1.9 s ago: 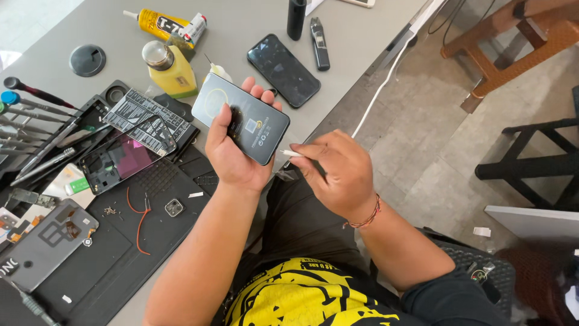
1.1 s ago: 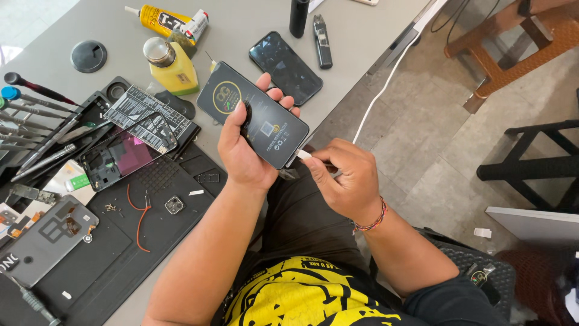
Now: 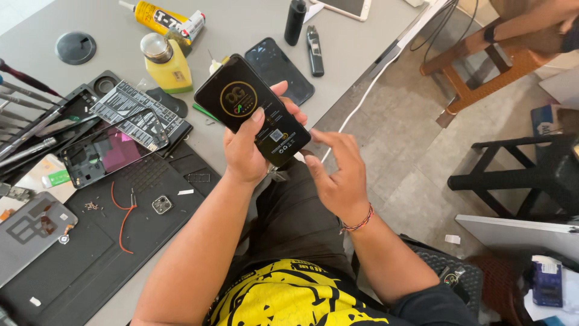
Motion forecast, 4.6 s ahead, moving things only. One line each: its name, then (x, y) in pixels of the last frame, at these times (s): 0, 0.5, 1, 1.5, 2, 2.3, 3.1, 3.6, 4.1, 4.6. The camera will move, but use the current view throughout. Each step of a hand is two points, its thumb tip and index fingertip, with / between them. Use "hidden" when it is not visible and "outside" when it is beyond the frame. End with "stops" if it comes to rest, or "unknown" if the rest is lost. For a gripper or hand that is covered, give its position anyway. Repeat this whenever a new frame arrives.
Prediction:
black smartphone with printed screen film and open back: (253, 110) (285, 106) (290, 115) (299, 117) stops
white charging cable: (360, 103) (385, 99) (389, 95) (373, 98) (371, 98) (370, 97) (370, 95) (375, 96) stops
left hand: (262, 113)/(283, 84) (291, 105)/(315, 84) (285, 112)/(322, 99) (276, 99)/(333, 109) stops
right hand: (308, 153)/(313, 133) (314, 187)/(336, 169) (331, 162)/(338, 163) (323, 160)/(335, 159) (325, 158)/(335, 160) (328, 159)/(337, 160) (345, 170)/(355, 172) (334, 163)/(343, 164) (339, 164)/(348, 166) (340, 165)/(349, 167)

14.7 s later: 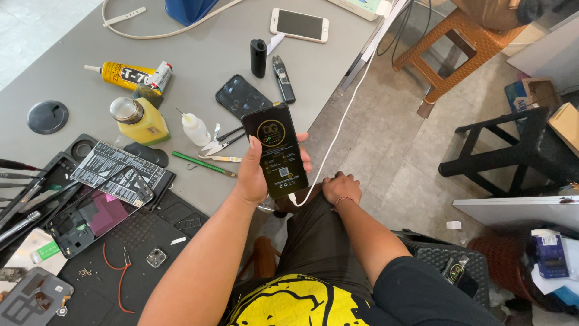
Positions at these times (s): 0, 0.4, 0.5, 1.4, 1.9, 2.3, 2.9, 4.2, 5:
black smartphone with printed screen film and open back: (276, 150) (276, 152) (276, 150) (298, 151) (286, 158) (286, 163) (287, 163) (288, 161) (281, 154)
white charging cable: (343, 120) (344, 118) (344, 114) (403, 108) (386, 110) (370, 107) (369, 104) (371, 100) (359, 103)
left hand: (253, 140)/(305, 137) (280, 150)/(304, 134) (281, 148)/(303, 132) (316, 187)/(296, 117) (318, 177)/(289, 142) (302, 168)/(288, 147) (290, 149)/(288, 145) (309, 174)/(284, 144) (309, 159)/(279, 143)
right hand: (328, 179)/(337, 178) (329, 173)/(335, 171) (346, 172)/(347, 166) (316, 169)/(319, 167) (295, 201)/(305, 186) (280, 184)/(293, 173) (286, 187)/(299, 188) (288, 185)/(303, 183) (310, 177)/(309, 149)

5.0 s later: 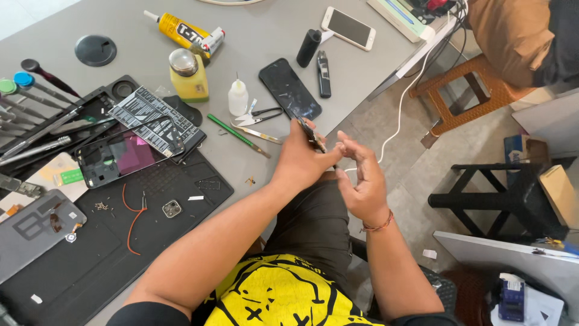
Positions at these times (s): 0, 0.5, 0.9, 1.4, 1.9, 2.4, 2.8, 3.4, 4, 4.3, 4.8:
black smartphone with printed screen film and open back: (314, 140) (341, 133) (342, 138) (338, 136) (327, 130) (329, 139) (345, 182) (358, 191) (333, 152) (316, 137) (313, 119)
white charging cable: (400, 110) (396, 113) (402, 114) (404, 115) (411, 116) (414, 99) (427, 106) (435, 110) (431, 122) (412, 124) (411, 120)
left hand: (340, 151)/(314, 130) (343, 148)/(332, 125) (341, 141)/(340, 130) (338, 145)/(335, 127) (328, 140)/(324, 122) (326, 146)/(321, 138) (357, 189)/(351, 175) (369, 205)/(370, 203) (330, 139)/(316, 129) (317, 121)/(299, 112) (318, 102)/(303, 93)
right hand: (339, 167)/(346, 140) (358, 152)/(361, 138) (358, 155)/(361, 141) (354, 153)/(356, 140) (391, 171)/(403, 166) (366, 181)/(381, 176) (370, 171)/(365, 180) (377, 186)/(372, 191) (349, 168)/(356, 155) (397, 183)/(400, 179) (324, 179)/(344, 174)

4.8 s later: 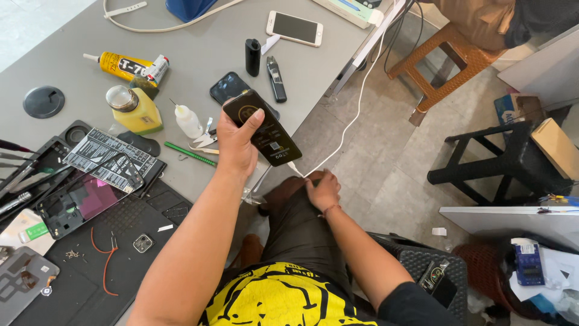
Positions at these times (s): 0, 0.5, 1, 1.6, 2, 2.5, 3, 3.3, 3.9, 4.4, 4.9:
white charging cable: (359, 110) (364, 105) (360, 108) (350, 106) (346, 106) (347, 104) (347, 107) (348, 106) (353, 107) (350, 106) (347, 107)
right hand: (307, 180)/(326, 171) (320, 175)/(328, 177) stops

